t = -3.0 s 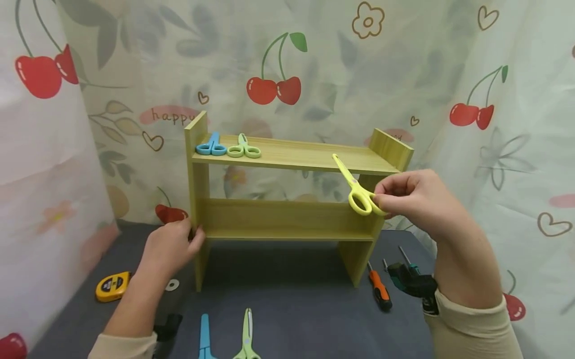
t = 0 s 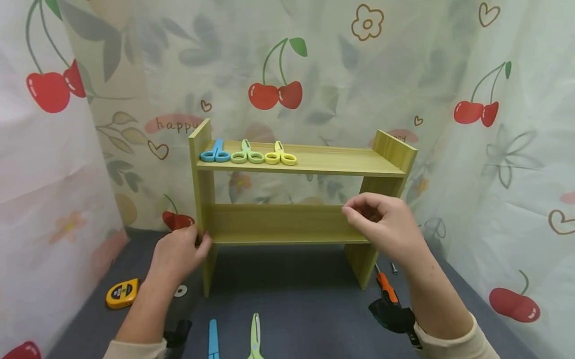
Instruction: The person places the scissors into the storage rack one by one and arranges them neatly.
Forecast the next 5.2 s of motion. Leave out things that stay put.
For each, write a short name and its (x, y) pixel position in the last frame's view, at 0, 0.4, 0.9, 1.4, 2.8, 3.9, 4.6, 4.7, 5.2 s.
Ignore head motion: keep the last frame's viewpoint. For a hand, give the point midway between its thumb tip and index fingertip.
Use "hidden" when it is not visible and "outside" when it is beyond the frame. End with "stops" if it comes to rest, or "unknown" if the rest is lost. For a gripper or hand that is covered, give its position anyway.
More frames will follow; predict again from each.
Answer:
light green scissors: (255, 345) (255, 345) (255, 345) (255, 345) (256, 343) (299, 314) (339, 283) (343, 278) (368, 235)
right hand: (342, 210) (344, 248) (322, 273) (287, 314) (274, 353) (318, 319) (358, 294) (363, 289) (381, 250)

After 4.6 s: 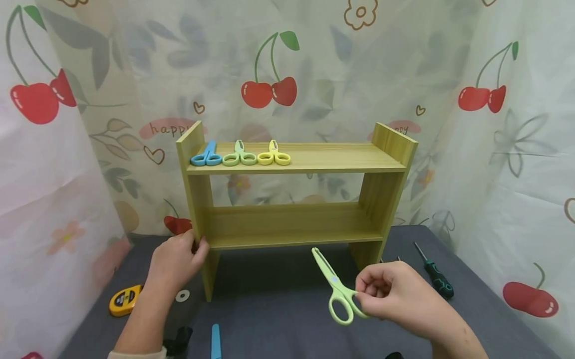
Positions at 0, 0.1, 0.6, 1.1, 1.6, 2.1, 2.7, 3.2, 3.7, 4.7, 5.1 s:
light green scissors: (338, 286) (343, 281) (366, 235) (360, 177) (335, 135) (314, 145) (304, 152) stops
right hand: (359, 297) (364, 292) (382, 250) (374, 192) (348, 148) (325, 153) (319, 160) (330, 150) (353, 170) (355, 249) (311, 272)

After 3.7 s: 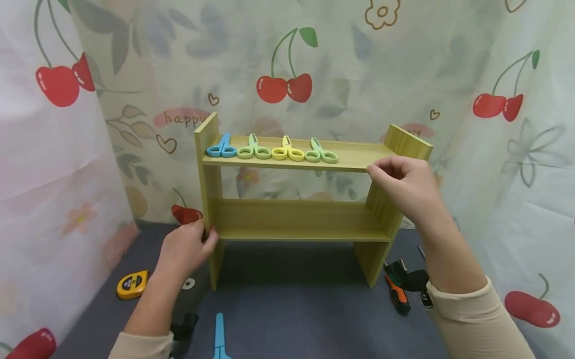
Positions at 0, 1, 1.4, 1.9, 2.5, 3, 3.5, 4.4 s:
blue scissors: (219, 343) (219, 343) (219, 343) (219, 343) (219, 343) (219, 343) (224, 344) (271, 299)
right hand: (367, 171) (365, 249) (321, 269) (257, 317) (239, 354) (241, 351) (252, 349) (293, 309)

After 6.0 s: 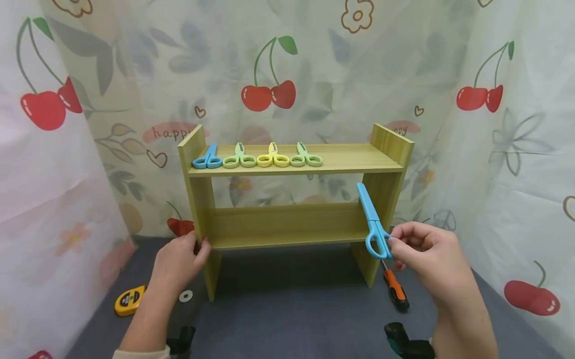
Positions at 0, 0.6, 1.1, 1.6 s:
blue scissors: (374, 221) (363, 157) (338, 153) (337, 162)
right hand: (385, 239) (373, 171) (351, 159) (351, 163)

